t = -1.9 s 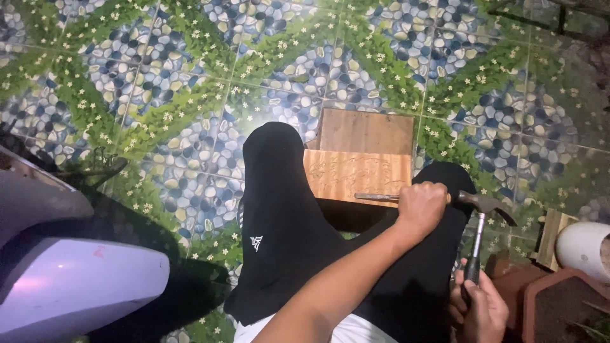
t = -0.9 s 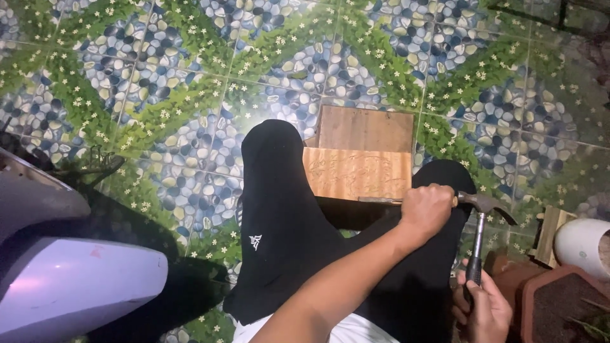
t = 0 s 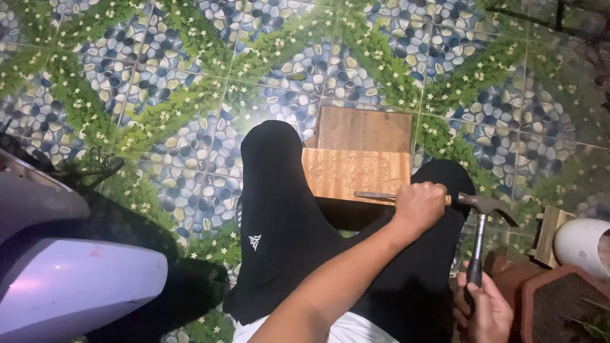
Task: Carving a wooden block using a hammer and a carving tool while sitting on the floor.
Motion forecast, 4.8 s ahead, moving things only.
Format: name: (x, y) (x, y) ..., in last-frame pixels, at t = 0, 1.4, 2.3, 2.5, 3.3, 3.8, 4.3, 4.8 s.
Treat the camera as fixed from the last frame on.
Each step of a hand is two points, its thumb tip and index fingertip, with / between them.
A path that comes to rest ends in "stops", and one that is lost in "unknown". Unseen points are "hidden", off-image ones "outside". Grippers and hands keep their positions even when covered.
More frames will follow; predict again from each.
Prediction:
left hand: (436, 196)/(435, 202) (436, 198)/(436, 205) (434, 199)/(435, 206) (435, 197)/(435, 204) (434, 197)/(433, 203) (437, 197)/(436, 203) (443, 200)/(441, 207) (447, 202)/(443, 208)

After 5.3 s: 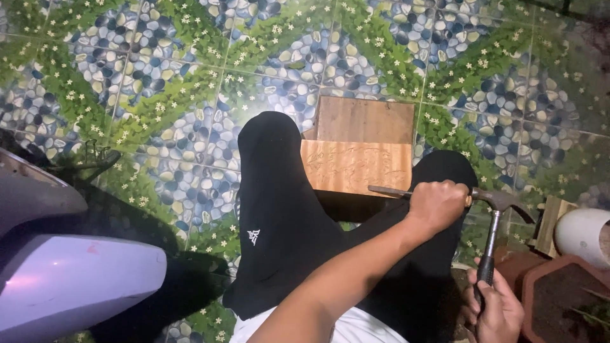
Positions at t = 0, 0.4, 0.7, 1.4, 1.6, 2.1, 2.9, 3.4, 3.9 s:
left hand: (459, 196)/(453, 203) (445, 197)/(448, 194) (448, 196)/(449, 197) (453, 201)/(455, 199) (453, 200)/(455, 199) (450, 195)/(452, 198) stops

